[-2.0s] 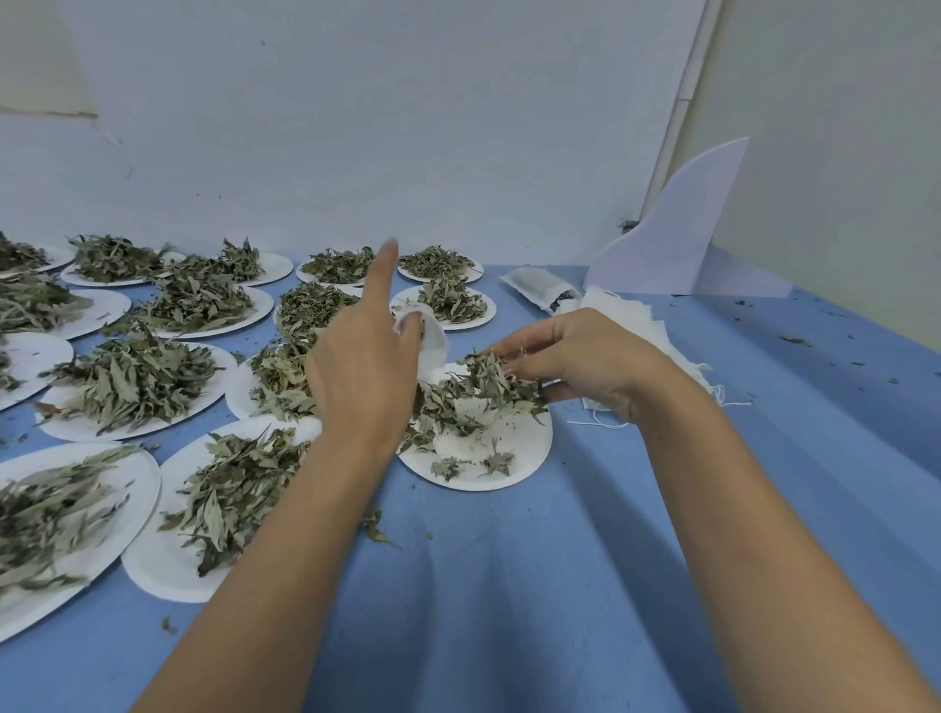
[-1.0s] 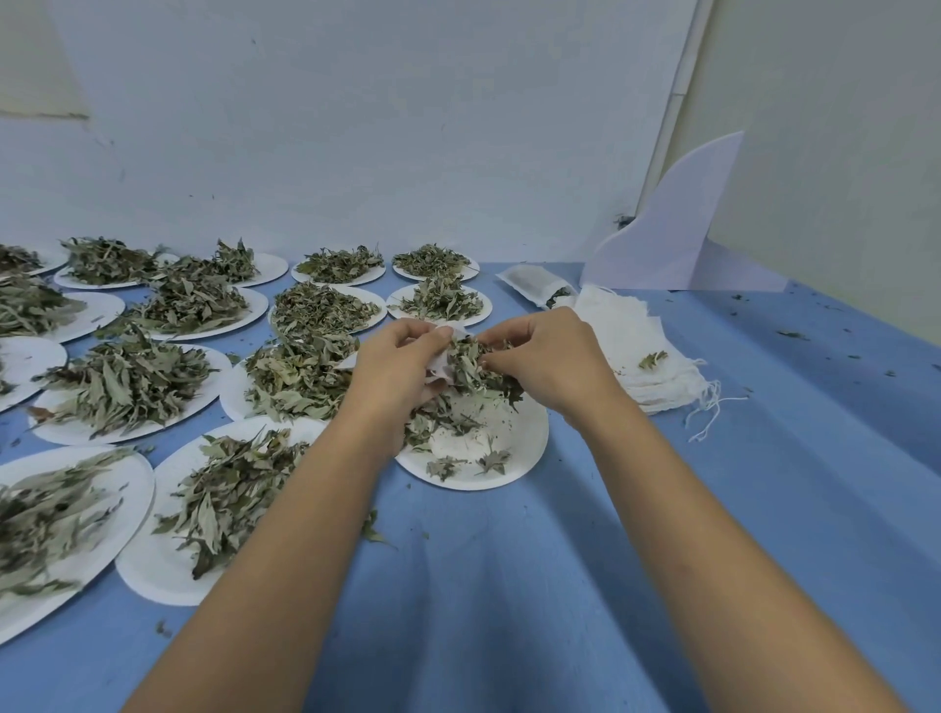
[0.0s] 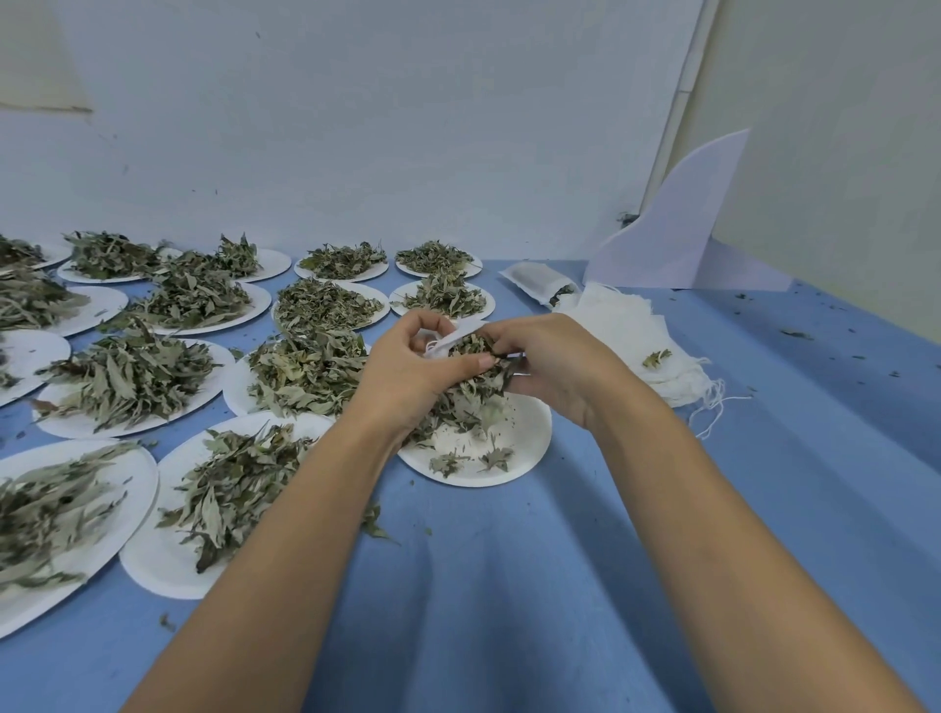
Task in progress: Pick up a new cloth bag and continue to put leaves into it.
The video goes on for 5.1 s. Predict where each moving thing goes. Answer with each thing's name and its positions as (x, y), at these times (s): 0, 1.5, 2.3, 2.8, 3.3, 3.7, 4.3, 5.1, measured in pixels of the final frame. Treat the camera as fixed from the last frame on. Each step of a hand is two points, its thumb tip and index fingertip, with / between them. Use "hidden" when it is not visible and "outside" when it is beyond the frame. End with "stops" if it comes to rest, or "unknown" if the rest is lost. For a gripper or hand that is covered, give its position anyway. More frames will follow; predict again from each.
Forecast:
white drawstring cloth bag: (450, 344) (451, 330) (419, 336) (456, 336) (447, 345) (469, 345) (440, 350) (436, 342)
large clump of dried leaves: (476, 368) (455, 351) (417, 361) (460, 345) (447, 350) (467, 345) (439, 351) (439, 360)
left hand: (496, 360)/(459, 331) (480, 345)/(454, 319) (410, 340)/(398, 328) (475, 362)/(453, 324) (444, 343)/(433, 328) (480, 398)/(466, 322) (450, 350)/(433, 342) (436, 336)/(415, 335)
right hand: (499, 352)/(475, 352) (473, 327)/(478, 314) (439, 357)/(432, 356) (481, 331)/(484, 331) (473, 341)/(475, 345) (494, 326)/(495, 331) (456, 342)/(460, 344) (452, 347)/(457, 344)

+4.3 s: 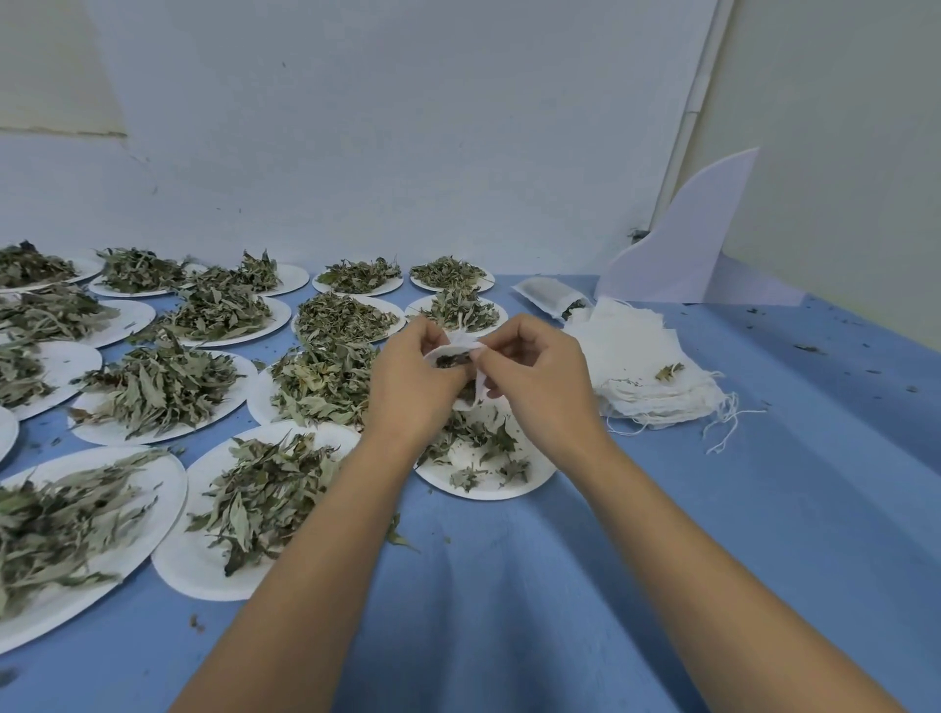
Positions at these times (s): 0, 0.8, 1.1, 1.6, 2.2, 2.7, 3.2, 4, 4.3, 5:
white drawstring cloth bag: (459, 362) (455, 354) (488, 348) (474, 359) (452, 341) (426, 330) (423, 330) (435, 335) stops
large clump of dried leaves: (457, 363) (458, 372) (487, 349) (474, 365) (457, 343) (426, 320) (422, 320) (435, 329) stops
small clump of dried leaves: (473, 440) (473, 440) (473, 440) (473, 440) (473, 440) (430, 434) (414, 421) (481, 417) (478, 419) (455, 415)
left hand: (467, 363)/(451, 354) (454, 348)/(435, 347) (477, 353)/(477, 328) (454, 355)/(454, 347) (436, 318)/(438, 315) (405, 305)/(396, 303) (397, 304)/(389, 302) (409, 311)/(405, 309) stops
right hand: (475, 354)/(478, 356) (470, 359)/(476, 356) (474, 352)/(494, 330) (482, 353)/(497, 351) (485, 363)/(485, 347) (414, 470)/(406, 390) (383, 449)/(381, 394) (458, 417)/(448, 371) (481, 459)/(443, 397) (469, 421)/(436, 396)

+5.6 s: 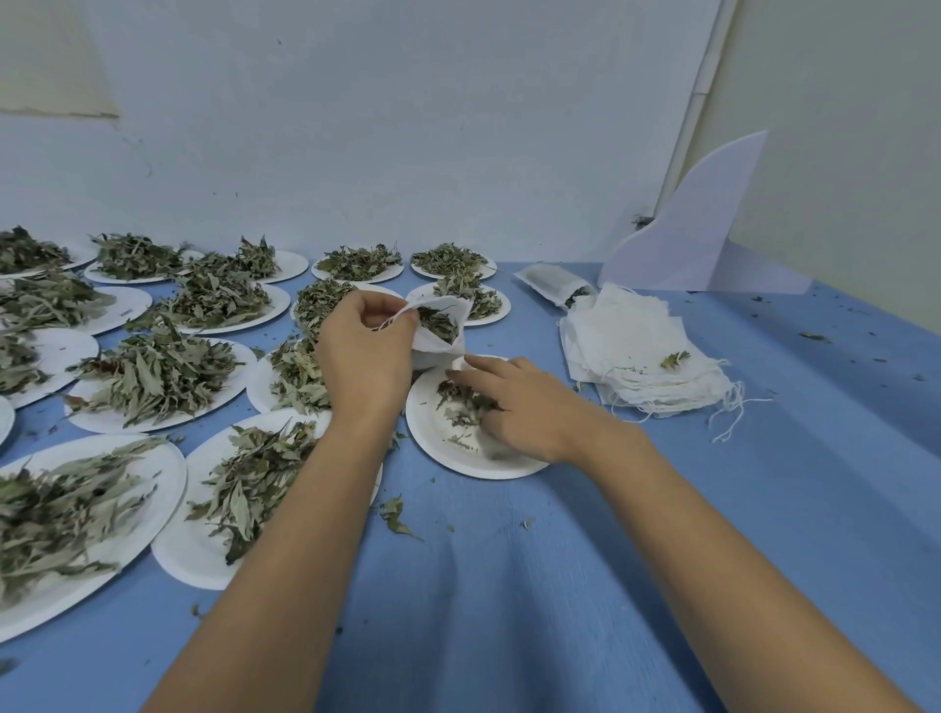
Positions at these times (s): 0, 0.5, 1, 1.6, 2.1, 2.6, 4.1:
white drawstring cloth bag: (437, 329) (438, 330) (438, 333) (452, 334) (470, 337) (444, 341) (486, 351)
large clump of dried leaves: (437, 323) (438, 326) (438, 328) (453, 336) hidden hidden hidden
small clump of dried leaves: (466, 400) (456, 406) (459, 407) (490, 386) (500, 358) (499, 345) hidden
left hand: (410, 302)/(405, 298) (411, 303)/(408, 300) (411, 306)/(408, 301) (427, 315)/(422, 313) (472, 322)/(463, 328) (517, 346)/(495, 351) (490, 359)/(493, 339)
right hand: (483, 407)/(441, 362) (463, 422)/(431, 392) (466, 427)/(445, 404) (495, 384)/(465, 369) (500, 345)/(477, 331) (515, 360)/(507, 378) (498, 357)/(506, 332)

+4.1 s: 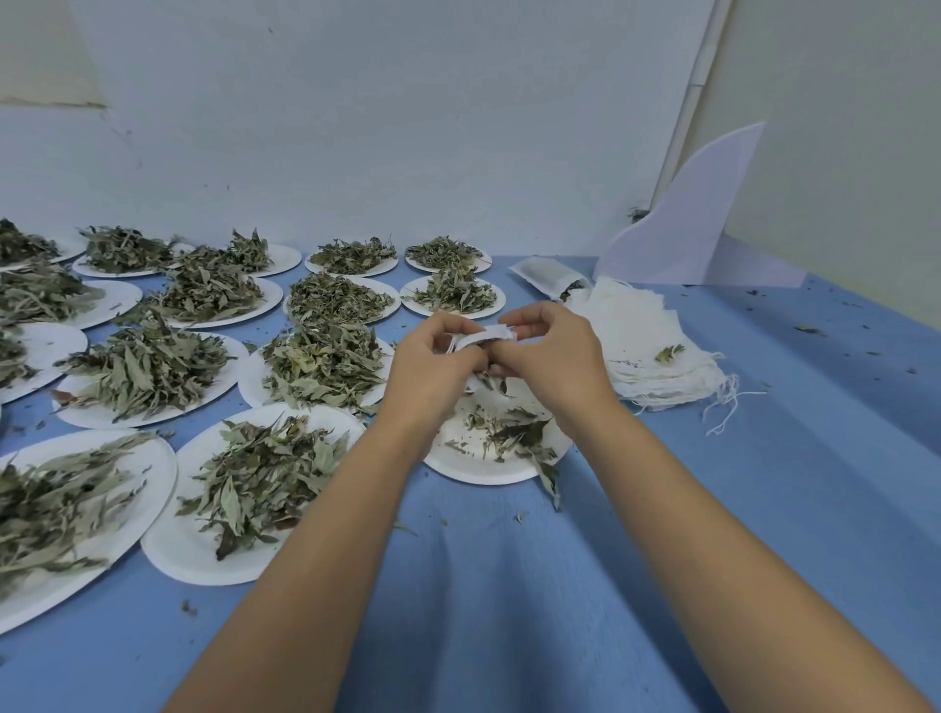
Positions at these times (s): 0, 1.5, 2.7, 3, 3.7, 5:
white drawstring cloth bag: (479, 344) (462, 340) (457, 337) (454, 334) (471, 343) (423, 316)
pinch of dried leaves: (526, 441) (525, 444) (499, 413) (487, 419) (512, 344) (442, 325)
left hand: (484, 352)/(487, 332) (473, 340)/(452, 320) (465, 337)/(447, 320) (459, 335)/(442, 317) (503, 333)/(480, 337) (430, 321)/(407, 310)
right hand: (492, 351)/(500, 325) (527, 476)/(522, 458) (491, 440)/(491, 411) (483, 433)/(492, 413) (500, 361)/(503, 364) (472, 384)/(445, 376)

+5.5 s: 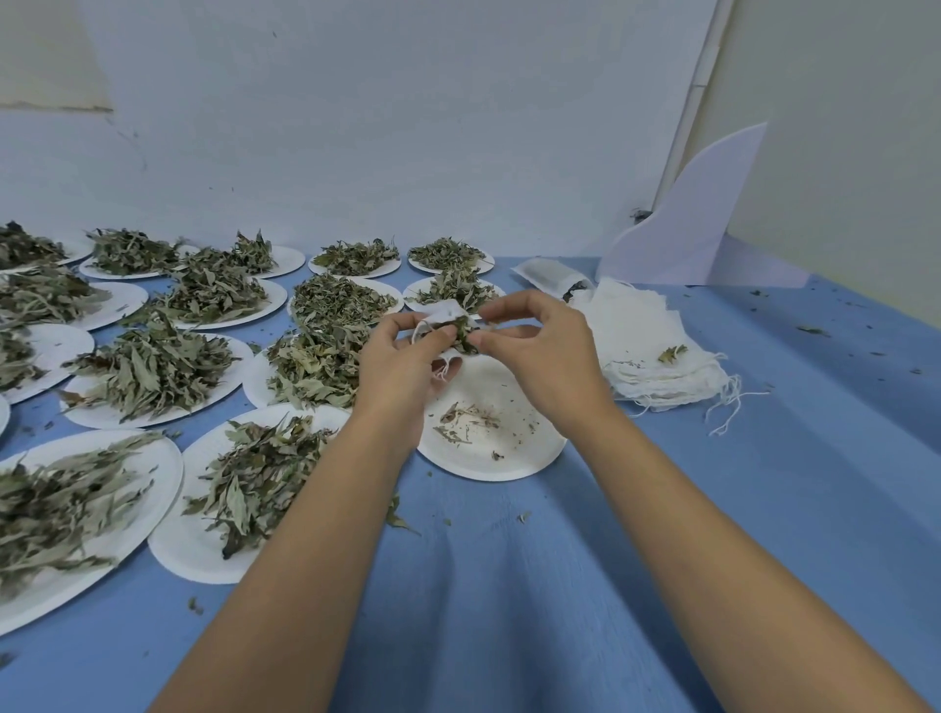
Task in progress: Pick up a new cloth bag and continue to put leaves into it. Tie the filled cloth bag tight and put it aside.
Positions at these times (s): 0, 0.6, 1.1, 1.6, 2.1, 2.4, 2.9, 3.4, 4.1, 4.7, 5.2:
white drawstring cloth bag: (441, 320) (455, 338) (456, 332) (462, 341) (465, 334) (460, 333) (456, 331) (460, 329) (472, 315) (571, 227) (601, 258)
left hand: (453, 330)/(435, 318) (475, 336)/(457, 329) (462, 331)/(446, 322) (447, 334)/(447, 322) (456, 327)/(451, 319) (456, 318)/(440, 311) (434, 314)/(428, 306) (457, 332)/(442, 316) (490, 309)/(473, 292) (503, 232)/(485, 222) (491, 250)/(507, 242)
right hand: (466, 333)/(478, 313) (462, 334)/(461, 275) (479, 321)/(476, 323) (486, 334)/(486, 347) (490, 325)/(487, 332) (486, 325)/(488, 332) (484, 330)/(488, 333) (494, 312)/(490, 313) (482, 342)/(469, 313) (588, 230)/(588, 222) (589, 270)/(586, 277)

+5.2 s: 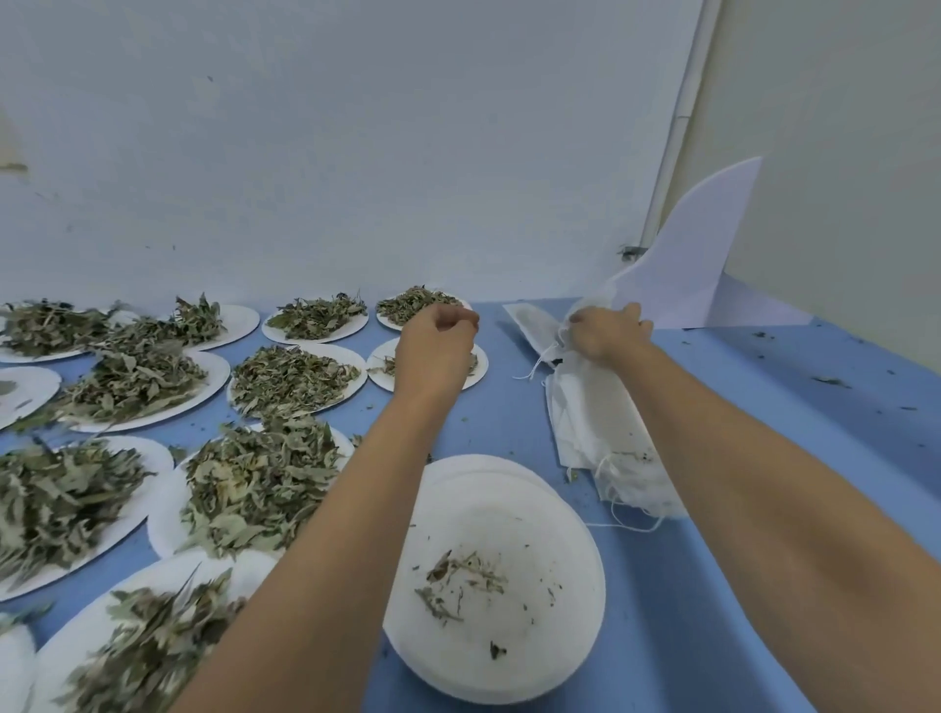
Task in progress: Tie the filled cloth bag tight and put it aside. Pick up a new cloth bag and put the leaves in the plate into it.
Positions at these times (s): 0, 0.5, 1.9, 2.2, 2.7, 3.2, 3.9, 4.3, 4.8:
stacked white paper plates: (493, 578) (493, 578) (493, 578) (493, 578) (458, 560) (454, 562) (459, 529) stops
paper plate heaped with dried leaves: (428, 366) (428, 366) (493, 495) (485, 550) (451, 528) (450, 542) (455, 524) (461, 529) (461, 529)
left hand: (461, 323)/(479, 314) (353, 373)/(372, 354) (395, 513)/(400, 517) (380, 513)/(366, 536) (356, 494)/(351, 500) (366, 490)/(359, 507) (372, 472)/(368, 453) (442, 444)/(460, 416) (517, 392)/(521, 380)
right hand: (578, 328)/(575, 333) (465, 404)/(435, 404) (570, 435)/(560, 440) (561, 470)/(569, 485) (549, 479)/(531, 448) (546, 485)/(549, 481) (569, 459)/(555, 482) (610, 453)/(623, 491) (618, 439)/(611, 471)

